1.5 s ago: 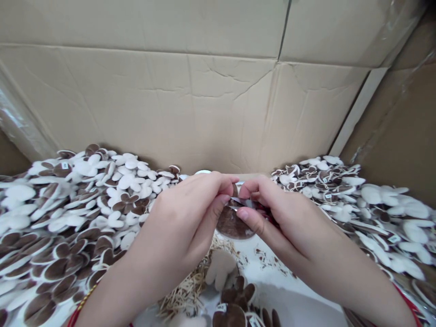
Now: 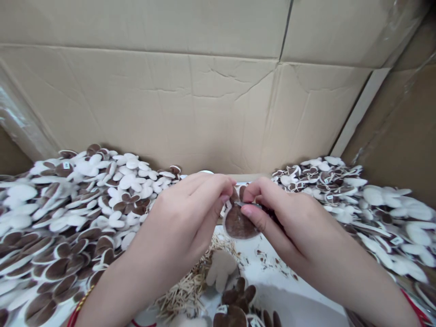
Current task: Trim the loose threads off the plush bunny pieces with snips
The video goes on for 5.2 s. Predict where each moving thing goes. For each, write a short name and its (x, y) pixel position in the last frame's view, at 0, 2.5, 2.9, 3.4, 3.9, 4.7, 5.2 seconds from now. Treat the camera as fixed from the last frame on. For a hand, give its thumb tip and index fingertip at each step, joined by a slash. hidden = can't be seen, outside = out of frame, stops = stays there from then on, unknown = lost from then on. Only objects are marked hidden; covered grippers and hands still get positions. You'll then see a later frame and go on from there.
red-handled thread snips: (262, 208) hidden hidden (275, 193) (267, 198) (273, 204) (272, 200)
brown and white plush bunny piece with tag: hidden hidden (282, 188) (248, 199) (245, 196) (251, 219) (259, 233)
cream cord bow: hidden hidden hidden (247, 195) (242, 195) (243, 206) (248, 210)
right hand: (244, 207)/(247, 216) (279, 191)/(281, 187) (275, 188)/(276, 187) (255, 220)/(254, 202) (238, 227)/(242, 210) (245, 242)/(272, 243) (257, 217)/(291, 239)

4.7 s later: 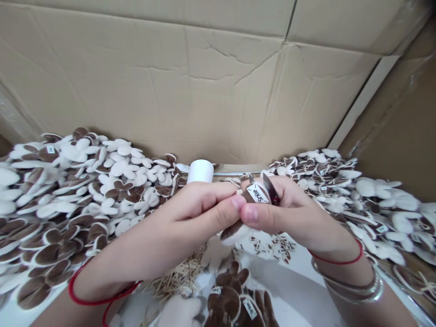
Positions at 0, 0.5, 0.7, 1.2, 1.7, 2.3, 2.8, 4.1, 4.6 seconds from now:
red-handled thread snips: (272, 191) (272, 187) (264, 183) (267, 192) (274, 187) (260, 200) (260, 191) hidden (276, 180)
brown and white plush bunny piece with tag: (248, 205) (256, 220) (253, 216) (254, 229) (245, 201) (234, 184) (233, 186) (267, 245) (253, 204)
cream cord bow: (240, 193) (245, 197) (242, 196) (240, 211) (238, 194) hidden hidden (241, 249) hidden
left hand: (245, 197)/(228, 238) (256, 199)/(226, 235) (257, 194)/(217, 222) (249, 201)/(209, 227) (238, 180)/(214, 218) (245, 189)/(219, 211) (234, 184)/(222, 211) (241, 221)/(191, 249) (222, 211)/(196, 238)
right hand: (241, 229)/(269, 230) (255, 204)/(288, 226) (252, 203)/(286, 225) (259, 212)/(286, 234) (240, 224)/(265, 223) (245, 188)/(245, 203) (217, 220)/(246, 208) unknown

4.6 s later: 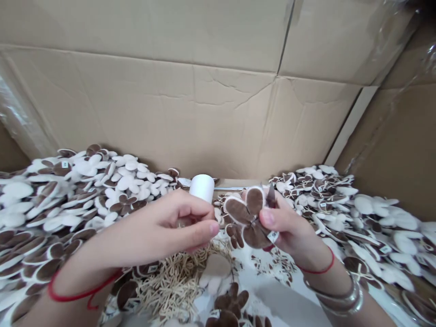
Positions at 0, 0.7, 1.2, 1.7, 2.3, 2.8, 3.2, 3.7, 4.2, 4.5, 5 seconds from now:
red-handled thread snips: (271, 199) (264, 198) (270, 209) (272, 237) (262, 243) (258, 238) (255, 238) (257, 233) (265, 194) (257, 194) (259, 195)
brown and white plush bunny piece with tag: (251, 221) (239, 198) (221, 188) (224, 199) (224, 199) (224, 202) (223, 202) (222, 201) (229, 201) (230, 204) (236, 204)
left hand: (223, 227)/(199, 253) (242, 214)/(237, 175) (223, 199)/(225, 175) (224, 203)/(222, 188) (214, 203)/(216, 212) (217, 201)/(218, 217) (216, 200)/(212, 218) (220, 201)/(209, 214) (245, 223)/(233, 189) (246, 228)/(238, 187) (244, 208)/(237, 218)
right hand: (256, 214)/(253, 223) (248, 188)/(250, 205) (266, 170)/(245, 213) (255, 198)/(248, 239) (238, 204)/(247, 251) (235, 202)/(241, 242) (230, 206)/(242, 243) (235, 204)/(247, 245) (238, 192)/(243, 210) (235, 195)/(254, 222) (236, 204)/(248, 221)

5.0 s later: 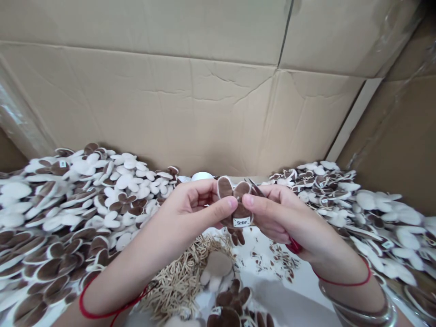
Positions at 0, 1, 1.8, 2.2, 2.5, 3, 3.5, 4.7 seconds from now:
red-handled thread snips: (259, 193) (267, 191) (274, 200) (275, 214) (267, 241) (269, 235) (268, 235) (280, 196)
brown and white plush bunny piece with tag: (235, 202) (237, 193) (237, 198) (228, 198) (231, 201) (232, 203) (230, 203) (235, 186)
left hand: (244, 206)/(237, 216) (242, 200)/(237, 175) (249, 212)/(239, 187) (237, 203)/(223, 210) (233, 203)/(226, 207) (226, 201)/(225, 206) (225, 201)/(223, 206) (223, 187)/(224, 203)
right hand: (235, 202)/(248, 219) (238, 189)/(252, 206) (241, 199)/(240, 205) (256, 191)/(256, 228) (240, 213)/(255, 262) (244, 208)/(257, 253) (237, 206)/(261, 246) (239, 196)/(251, 202)

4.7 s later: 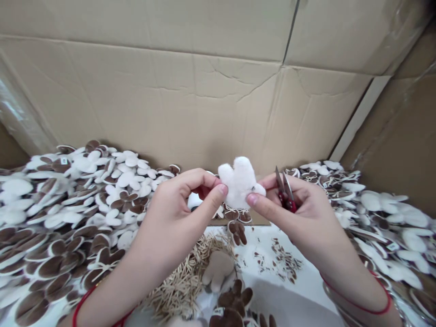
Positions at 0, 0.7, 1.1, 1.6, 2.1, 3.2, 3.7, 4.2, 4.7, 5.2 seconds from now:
red-handled thread snips: (287, 196) (276, 204) (280, 210) (295, 216) (287, 215) (269, 229) (270, 230) (279, 225) (285, 215) (274, 218)
brown and white plush bunny piece with tag: (240, 185) (236, 188) (233, 191) (237, 216) (234, 206) (236, 212) (233, 218) (238, 216) (236, 224) (237, 236)
left hand: (227, 187)/(228, 202) (239, 193)/(239, 213) (234, 193)/(243, 167) (230, 195)/(233, 204) (228, 194)/(229, 197) (244, 197)/(239, 206) (249, 200)/(244, 213) (246, 199)/(240, 207) (247, 203)/(243, 211) (248, 215)/(247, 221)
right hand: (244, 196)/(255, 202) (233, 207)/(247, 212) (237, 209)/(250, 226) (241, 216)/(256, 235) (241, 215)/(260, 218) (241, 227)/(267, 253) (240, 225)/(270, 253) (247, 222)/(280, 256) (245, 216)/(251, 223) (248, 226)/(256, 238)

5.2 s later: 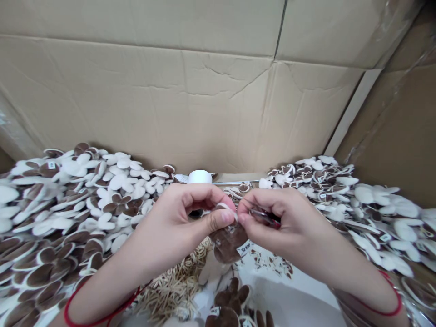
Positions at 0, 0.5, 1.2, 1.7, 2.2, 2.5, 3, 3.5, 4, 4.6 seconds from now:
red-handled thread snips: (266, 217) (271, 209) (280, 211) (283, 220) (288, 211) (294, 218) (281, 209) (271, 213) stops
brown and white plush bunny piece with tag: (229, 236) (235, 243) (233, 222) (237, 227) (235, 208) (240, 213) (227, 196) (227, 198) stops
left hand: (239, 214)/(239, 220) (230, 216)/(236, 240) (224, 203)/(238, 226) (214, 202)/(230, 229) (241, 213)/(239, 215) (238, 223)/(235, 221) (241, 209)/(230, 204) (238, 212)/(227, 201) (236, 215)/(229, 205) (239, 216)/(230, 206)
right hand: (240, 226)/(249, 237) (250, 228)/(262, 233) (235, 227)/(240, 222) (243, 230)/(260, 244) (248, 216)/(250, 225) (242, 218)/(244, 226) (254, 223)/(255, 199) (243, 217)/(260, 219) (245, 214)/(257, 224) (246, 212)/(258, 227)

